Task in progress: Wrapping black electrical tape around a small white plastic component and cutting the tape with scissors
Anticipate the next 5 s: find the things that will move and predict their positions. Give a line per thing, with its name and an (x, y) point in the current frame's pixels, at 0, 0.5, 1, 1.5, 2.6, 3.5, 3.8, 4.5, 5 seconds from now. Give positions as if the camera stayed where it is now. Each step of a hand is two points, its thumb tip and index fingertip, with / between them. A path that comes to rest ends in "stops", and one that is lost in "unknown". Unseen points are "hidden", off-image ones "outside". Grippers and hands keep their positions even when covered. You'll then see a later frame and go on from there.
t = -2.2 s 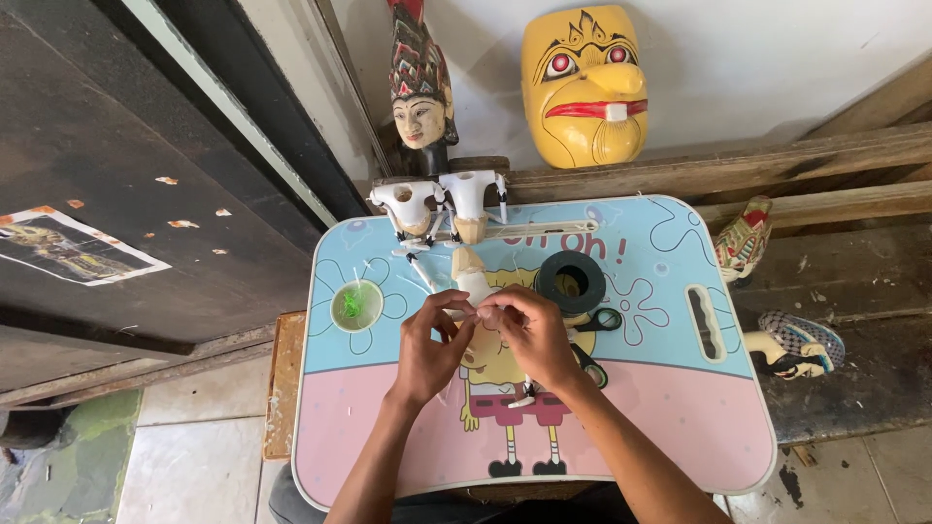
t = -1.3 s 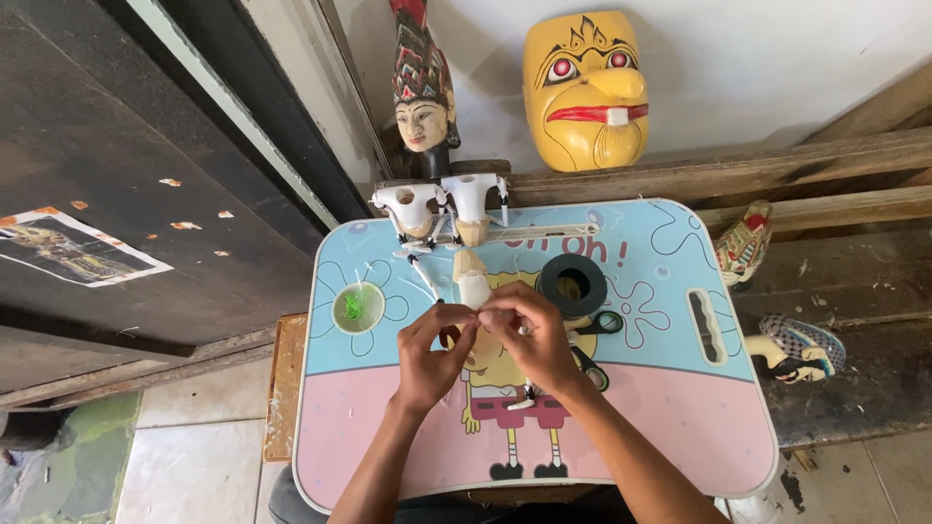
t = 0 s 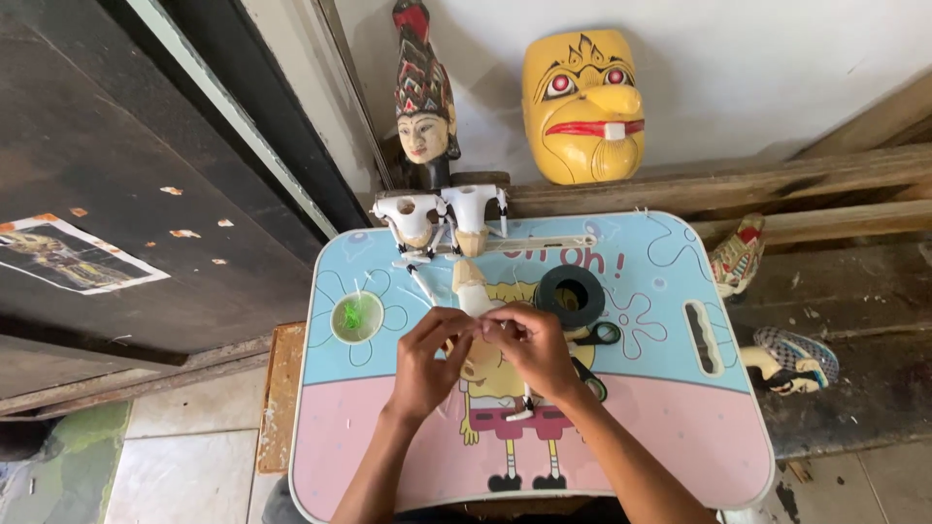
left hand: (475, 329)/(480, 324) (461, 321)/(463, 321) (447, 315)/(452, 316) (475, 323)/(474, 322) (469, 323)/(473, 319) (471, 333)/(472, 331) (468, 338)/(472, 329) (472, 333)/(477, 327) (475, 336)/(475, 332)

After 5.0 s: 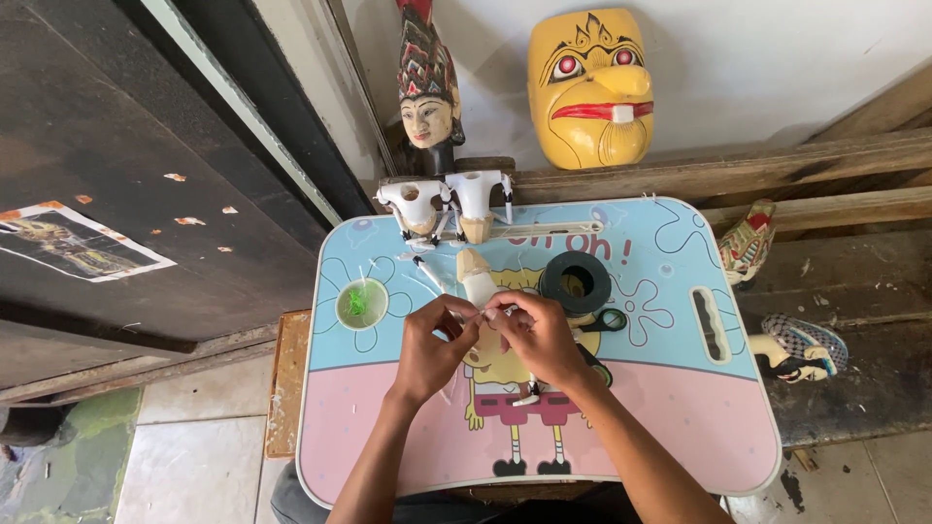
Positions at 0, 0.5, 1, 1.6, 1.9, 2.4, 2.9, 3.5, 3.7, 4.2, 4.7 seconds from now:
thin white jointed puppet arm: (532, 392) (532, 392) (532, 392) (532, 392) (532, 392) (532, 375) (527, 395) (527, 383) (516, 370) (518, 375) (511, 378)
thin white string: (482, 313) (483, 313) (487, 313) (494, 310) (485, 315) (483, 314) (511, 306) (514, 322) stops
left hand: (480, 324)/(479, 320) (487, 322)/(485, 311) (490, 324)/(483, 315) (483, 322)/(484, 325) (485, 317)/(484, 316) (473, 313)/(471, 309) (502, 314)/(509, 291) (508, 318)/(514, 304) (505, 320)/(507, 306) (502, 320)/(497, 317) (494, 321)/(492, 320)
right hand: (491, 314)/(485, 309) (491, 314)/(484, 312) (495, 309)/(490, 308) (508, 303)/(501, 305) (493, 309)/(488, 305) (530, 315)/(510, 288) (520, 336)/(532, 313) (519, 339)/(520, 326) (524, 320)/(517, 295) (536, 302)/(532, 294) (544, 295)/(539, 290)

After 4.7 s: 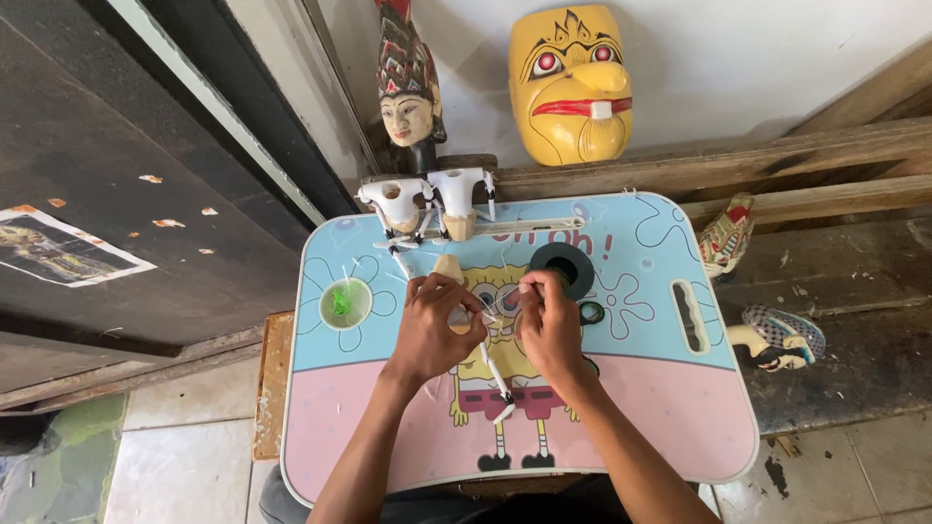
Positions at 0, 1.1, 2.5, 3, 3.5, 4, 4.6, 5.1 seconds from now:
thin white string: (499, 310) (494, 318) (480, 314) stops
black tape roll: (561, 274) (561, 274) (561, 274) (561, 274) (558, 273) (546, 273) stops
right hand: (527, 290)/(523, 285) (508, 323)/(507, 330) (488, 318)/(482, 313) (483, 319)/(479, 316) (485, 316)/(486, 309) (488, 321)/(480, 316) stops

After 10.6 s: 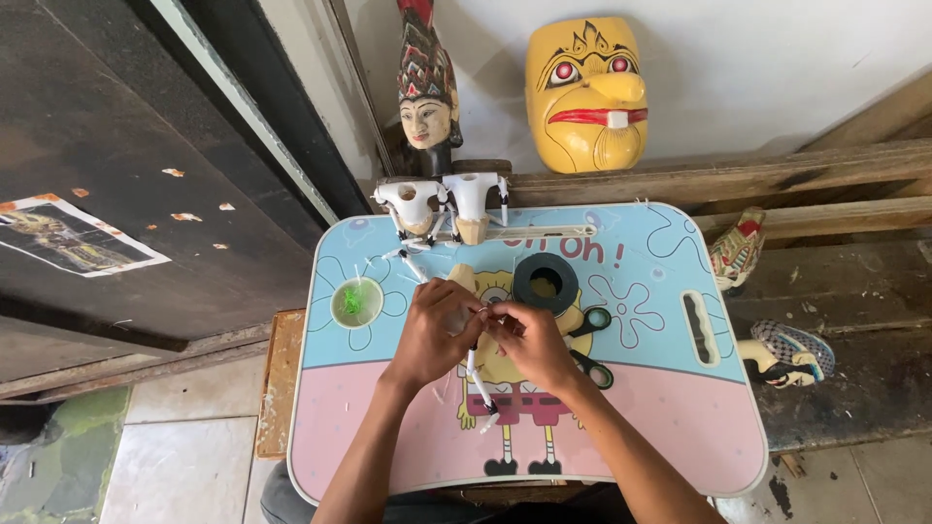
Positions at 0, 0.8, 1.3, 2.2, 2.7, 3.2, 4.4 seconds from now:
thin white jointed puppet arm: (479, 383) (485, 373) (485, 373) (487, 371) (485, 369) (484, 365) (492, 370)
right hand: (486, 325)/(480, 320) (529, 323)/(521, 313) (598, 381)/(601, 357) (601, 382)/(594, 348) (601, 375)/(594, 339) (583, 368)/(577, 335) (516, 289)/(513, 288)

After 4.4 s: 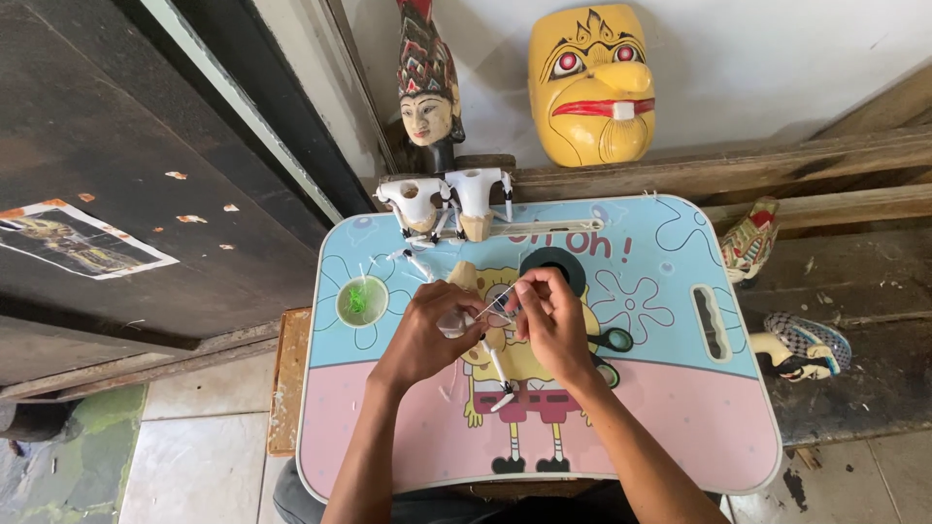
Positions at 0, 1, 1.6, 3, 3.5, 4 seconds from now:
white and wood puppet torso: (459, 287) (459, 283) (456, 279) (477, 295) stops
thin white jointed puppet arm: (498, 368) (502, 363) (498, 332) (444, 325) (455, 331) (442, 325)
thin white string: (495, 301) (497, 300) (477, 310) (477, 301) (481, 303) (476, 309)
left hand: (483, 328)/(485, 311) (468, 320)/(469, 320) (467, 313)/(470, 311) (470, 309)/(474, 308) (480, 319)/(475, 312) (463, 318)/(470, 328)
right hand: (521, 286)/(518, 285) (528, 290)/(522, 272) (484, 326)/(483, 314) (489, 315)/(483, 313) (496, 307)/(488, 310) (492, 311)/(479, 306)

